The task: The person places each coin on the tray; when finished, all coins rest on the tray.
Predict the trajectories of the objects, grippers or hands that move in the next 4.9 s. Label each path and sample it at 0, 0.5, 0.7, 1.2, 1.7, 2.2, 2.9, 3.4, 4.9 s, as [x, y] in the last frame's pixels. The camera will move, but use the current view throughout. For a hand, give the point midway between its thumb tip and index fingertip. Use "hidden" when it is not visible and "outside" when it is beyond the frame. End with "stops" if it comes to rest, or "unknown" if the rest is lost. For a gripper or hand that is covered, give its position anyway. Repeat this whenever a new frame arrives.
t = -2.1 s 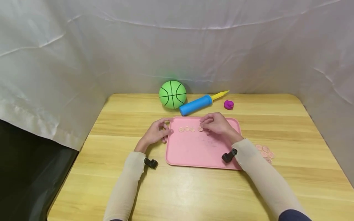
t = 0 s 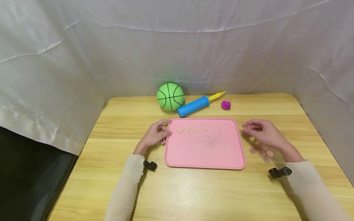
pale round coin: hidden hidden [257, 146] [257, 146] [257, 146] [257, 146] [256, 144] [254, 144] [225, 131]
right hand: [244, 129] [253, 137] [254, 141] [255, 144] [253, 145] [253, 144] [254, 145] [253, 143] [227, 129]

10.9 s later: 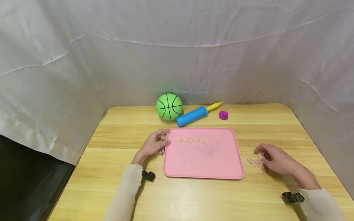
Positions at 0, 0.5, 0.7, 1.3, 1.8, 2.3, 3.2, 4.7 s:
pale round coin: [261, 157] [261, 156] [258, 154] [253, 150] [245, 150] [234, 147] [219, 145] [184, 148]
right hand: [258, 156] [258, 157] [258, 154] [255, 148] [247, 147] [236, 145] [219, 143] [186, 145]

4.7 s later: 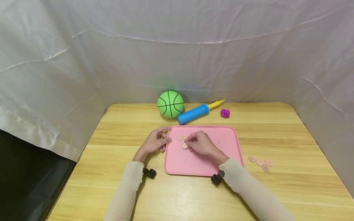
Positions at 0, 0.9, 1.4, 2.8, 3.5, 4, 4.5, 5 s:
right hand: [187, 143] [184, 142] [189, 143] [232, 140] [244, 149] [249, 157] stops

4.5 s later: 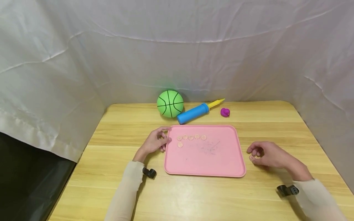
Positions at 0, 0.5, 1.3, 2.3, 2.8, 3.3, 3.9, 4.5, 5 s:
pale round coin: [252, 158] [251, 158] [248, 149] [228, 143] [219, 143] [210, 144] [200, 142] [188, 143] [186, 143]
right hand: [250, 157] [250, 158] [247, 148] [229, 142] [220, 141] [211, 143] [200, 141] [188, 142] [186, 142]

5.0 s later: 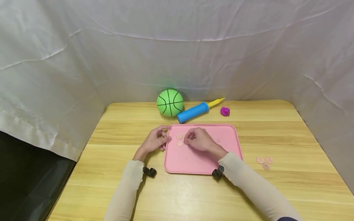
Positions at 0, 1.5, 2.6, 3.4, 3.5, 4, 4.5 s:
right hand: [186, 141] [220, 133] [251, 147] [266, 157] stops

